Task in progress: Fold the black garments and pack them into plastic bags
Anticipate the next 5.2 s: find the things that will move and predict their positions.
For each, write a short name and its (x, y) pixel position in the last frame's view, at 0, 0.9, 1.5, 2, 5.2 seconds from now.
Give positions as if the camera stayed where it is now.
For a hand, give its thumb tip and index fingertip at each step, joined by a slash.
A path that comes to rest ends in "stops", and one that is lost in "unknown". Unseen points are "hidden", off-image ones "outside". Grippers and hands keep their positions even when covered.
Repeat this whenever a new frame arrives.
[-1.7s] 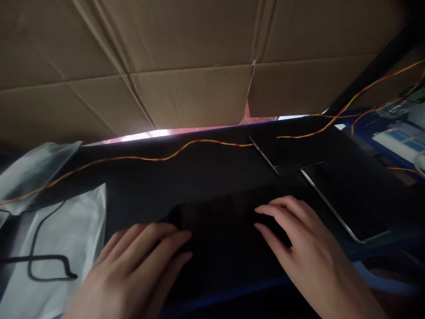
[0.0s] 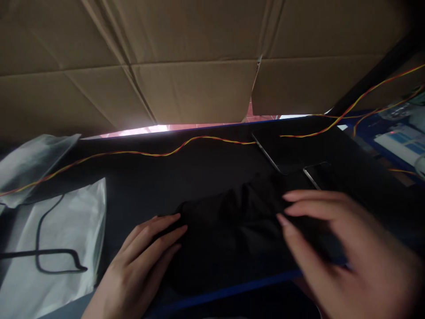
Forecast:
black garment: (229, 235) (222, 234) (233, 230) (208, 239) (241, 264)
translucent white plastic bag: (56, 245) (56, 245) (56, 245) (56, 245) (154, 244)
left hand: (167, 250)/(183, 232) (169, 253)/(188, 233) (176, 268)/(193, 244) (168, 258)/(187, 225) (155, 251)/(163, 244)
right hand: (286, 222)/(282, 214) (273, 204)/(273, 199) (266, 220)/(279, 215) (246, 229)/(228, 218) (227, 310)/(214, 294)

